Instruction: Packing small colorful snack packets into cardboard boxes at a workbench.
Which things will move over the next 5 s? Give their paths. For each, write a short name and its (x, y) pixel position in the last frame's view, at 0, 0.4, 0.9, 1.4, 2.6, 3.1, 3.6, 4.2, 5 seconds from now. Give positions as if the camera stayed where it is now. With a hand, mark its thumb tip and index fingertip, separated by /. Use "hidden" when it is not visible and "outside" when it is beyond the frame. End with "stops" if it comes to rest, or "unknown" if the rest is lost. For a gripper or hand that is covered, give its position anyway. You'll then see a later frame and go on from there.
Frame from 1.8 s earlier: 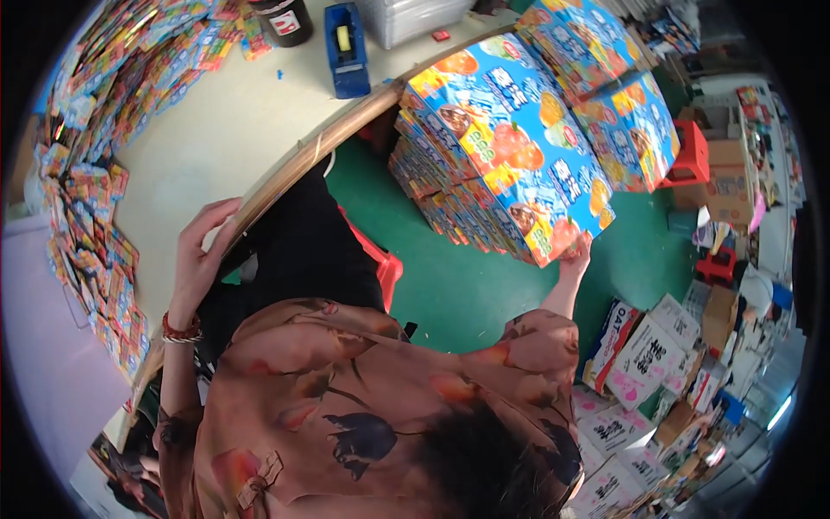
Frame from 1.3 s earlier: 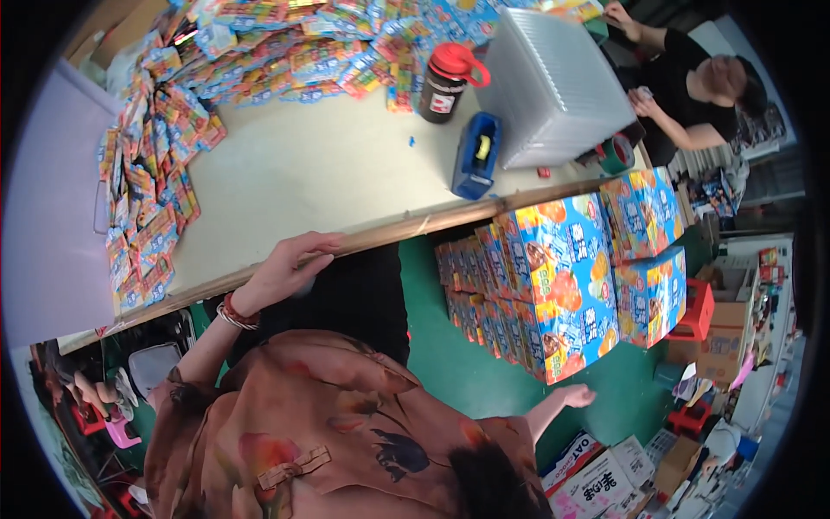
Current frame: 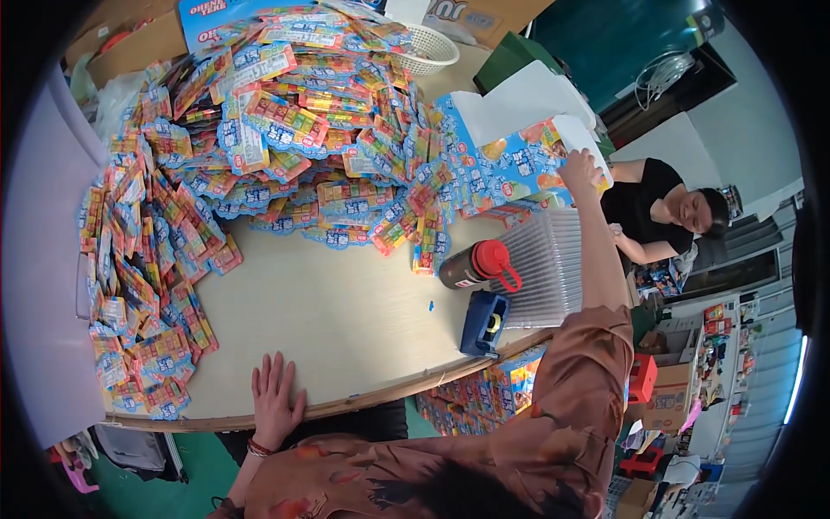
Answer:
blue folding box with white interior: (525, 149) (526, 147) (519, 143) (484, 103) (319, 332) (320, 317) (306, 313) (305, 316) (290, 319)
right hand: (564, 170)/(573, 161) (506, 190)/(494, 140) (502, 163)/(493, 146) (538, 111)/(521, 104) (332, 320)/(327, 309) (387, 286)/(398, 272) (315, 317)/(318, 309) (304, 324)/(302, 320) (596, 308)/(595, 305)

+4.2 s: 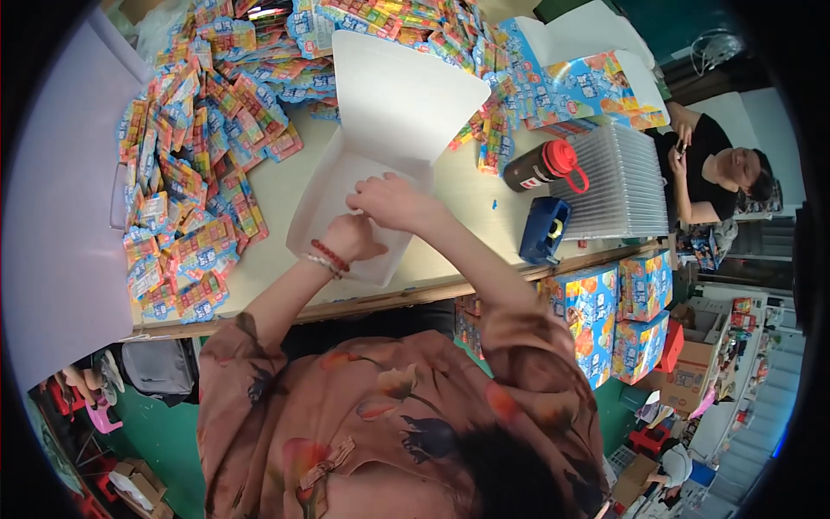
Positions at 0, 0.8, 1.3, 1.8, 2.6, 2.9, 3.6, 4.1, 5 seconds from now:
blue folding box with white interior: (367, 201) (350, 206) (348, 206) (358, 201) stops
clear ribbed plastic tray: hidden hidden hidden (645, 186) (646, 184) (636, 182) (646, 184) (637, 182) (638, 106)
left hand: (381, 246)/(366, 229) (378, 244)/(351, 236) (377, 245)/(348, 238) (432, 240)/(427, 213) (614, 272)/(644, 259) (610, 247)/(629, 218) (632, 221)/(631, 212) (633, 231)/(633, 221) (642, 106)/(630, 98)
right hand: (365, 211)/(362, 206) (649, 237)/(649, 234) (648, 232)/(651, 232) (649, 229)/(652, 230) (652, 211)/(654, 207) (649, 230)/(648, 223) (651, 240)/(656, 236) (642, 237)/(648, 225) (635, 234)/(640, 226)

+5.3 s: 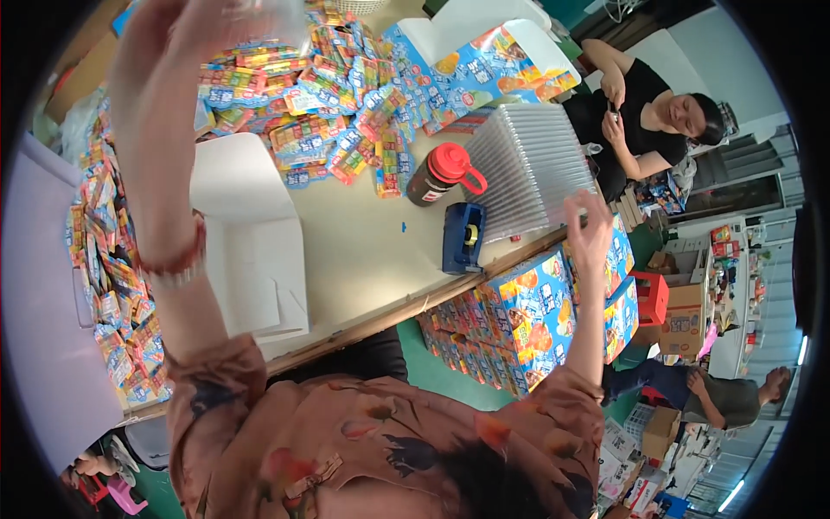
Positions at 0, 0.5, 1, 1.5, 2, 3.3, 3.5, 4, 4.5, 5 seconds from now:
blue folding box with white interior: (257, 266) (257, 266) (257, 266) (257, 266) (270, 252) (271, 244) stops
clear ribbed plastic tray: (253, 23) (167, 280) (183, 349) (236, 294) (266, 273) (285, 251) stops
left hand: outside/(214, 5) (163, 328)/(157, 329) (183, 390)/(176, 380) (216, 212)/(214, 204) (264, 236)/(255, 210) (168, 381)/(157, 377) (165, 341)/(150, 332) (155, 285)/(143, 279) (125, 277)/(113, 274) (141, 243)/(150, 237)
right hand: (571, 200)/(576, 197) (525, 114)/(527, 87) (319, 333)/(296, 234) (305, 311)/(306, 333) (290, 322)/(292, 307) (186, 282)/(184, 247) (178, 217)/(192, 193) (138, 221)/(150, 193) (135, 199)/(148, 195) (158, 202)/(170, 203)

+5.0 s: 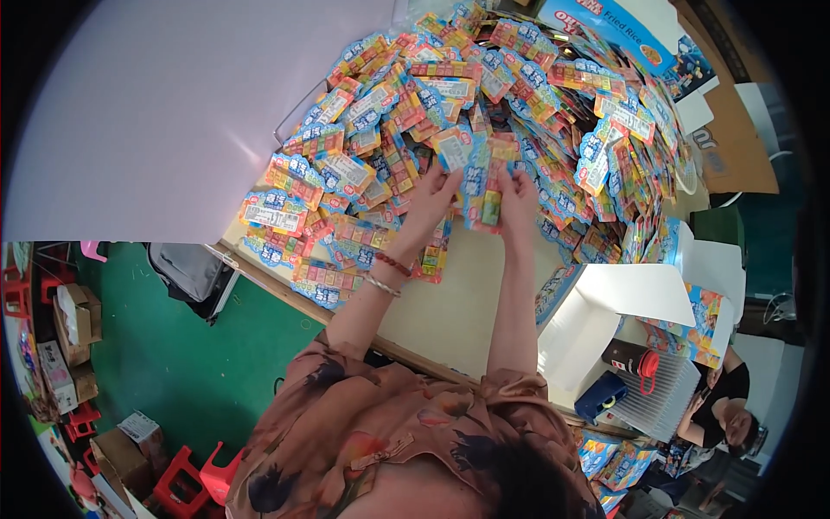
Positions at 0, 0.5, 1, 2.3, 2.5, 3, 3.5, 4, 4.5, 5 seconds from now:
stack of colorful snack packets: (484, 184) (494, 187) (447, 208) (474, 212) (462, 219) (431, 235) (441, 297) (423, 285) (445, 282) (474, 290)
handful of colorful snack packets: hidden hidden hidden hidden hidden (423, 103) (419, 109) (456, 150) (489, 247) (500, 302)
colorful snack packet: hidden hidden hidden hidden hidden (449, 89) (449, 89) (506, 147) (528, 264) (531, 295)
left hand: (461, 176)/(460, 175) (437, 201)/(424, 157) (425, 188)/(444, 185) (407, 243)/(408, 199) (399, 240)/(404, 208) (418, 262)/(403, 246) (425, 315)/(423, 279) (418, 309)/(402, 281) (436, 298)/(420, 269) (465, 310)/(449, 284)
right hand: (499, 167)/(498, 176) (496, 187)/(512, 175) (450, 219)/(464, 212) (482, 219)/(491, 203) (487, 236)/(489, 216) (470, 226)/(454, 208) (419, 107)/(439, 113) (472, 169)/(487, 158) (491, 276)/(502, 272) (485, 295)/(500, 292)

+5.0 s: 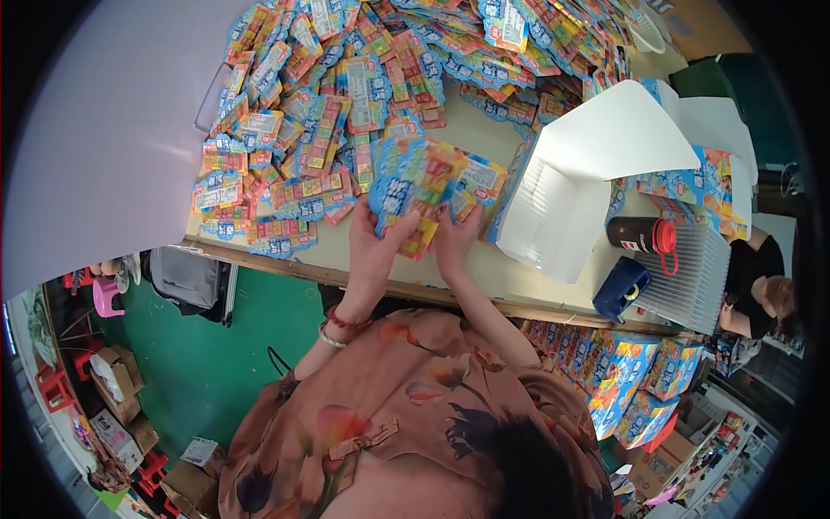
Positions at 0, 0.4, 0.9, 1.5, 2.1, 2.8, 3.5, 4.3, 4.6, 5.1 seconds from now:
stack of colorful snack packets: (415, 191) (411, 198) (404, 192) (395, 197) (384, 202) (395, 247) (393, 252) (399, 259) stops
handful of colorful snack packets: (454, 197) (445, 202) (442, 208) (438, 198) (419, 201) hidden hidden hidden hidden hidden
colorful snack packet: (477, 175) (462, 170) (462, 170) (462, 170) (462, 170) (462, 170) (462, 170) (457, 136) (387, 243) hidden
colorful snack packet: hidden hidden hidden hidden hidden (430, 188) (430, 188) (430, 188) (430, 188) (408, 208)
left hand: (409, 214)/(389, 193) (412, 218)/(376, 205) (404, 207)/(396, 203) (398, 210)/(376, 196) (375, 217)/(364, 202) (371, 257)/(362, 217) (378, 264)/(368, 222) (378, 272)/(380, 235) (384, 270)/(373, 215) (381, 276)/(384, 236)
right hand: (442, 197)/(462, 191) (450, 202)/(459, 192) (443, 220)/(451, 215) (420, 240)/(426, 218) (418, 229)/(432, 211) (424, 237)/(413, 227) (433, 238)/(420, 220) (478, 158)/(471, 141) (406, 237)/(407, 233) (438, 182)/(401, 186)

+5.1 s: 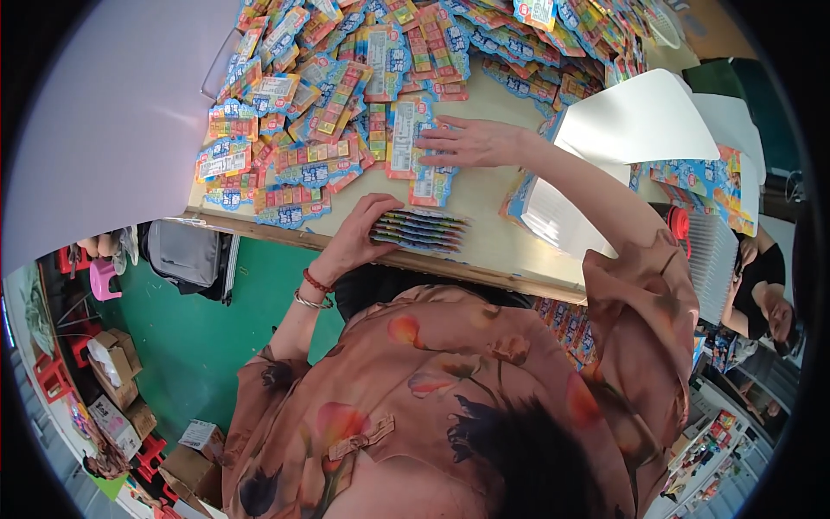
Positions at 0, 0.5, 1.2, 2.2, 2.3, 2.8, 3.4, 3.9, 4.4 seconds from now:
colorful snack packet: (434, 175) (408, 203) hidden hidden hidden hidden hidden hidden hidden
colorful snack packet: (406, 138) (437, 168) (415, 185) hidden hidden hidden hidden hidden hidden
colorful snack packet: (445, 45) (445, 45) (445, 45) (440, 81) (445, 78) (431, 175) hidden hidden hidden
colorful snack packet: (385, 62) (385, 62) (385, 62) (385, 62) (385, 62) (385, 62) (408, 175) (432, 182) hidden
colorful snack packet: hidden hidden hidden hidden hidden hidden (412, 102) (415, 104) (443, 127)
left hand: (397, 248)/(402, 205) (406, 247)/(379, 183) (402, 242)/(379, 178) (398, 244)/(391, 189) (398, 244)/(391, 191) (402, 251)/(392, 180) (403, 249)/(383, 175) (400, 244)/(399, 178) (402, 246)/(399, 182)
right hand: (458, 154)/(420, 156) (443, 200)/(431, 189) (451, 183)/(441, 179) (443, 89)/(456, 92) (447, 92)/(452, 90) (426, 124)/(402, 110) (441, 173)/(428, 167) (441, 103)/(408, 91) (467, 125)/(455, 114)

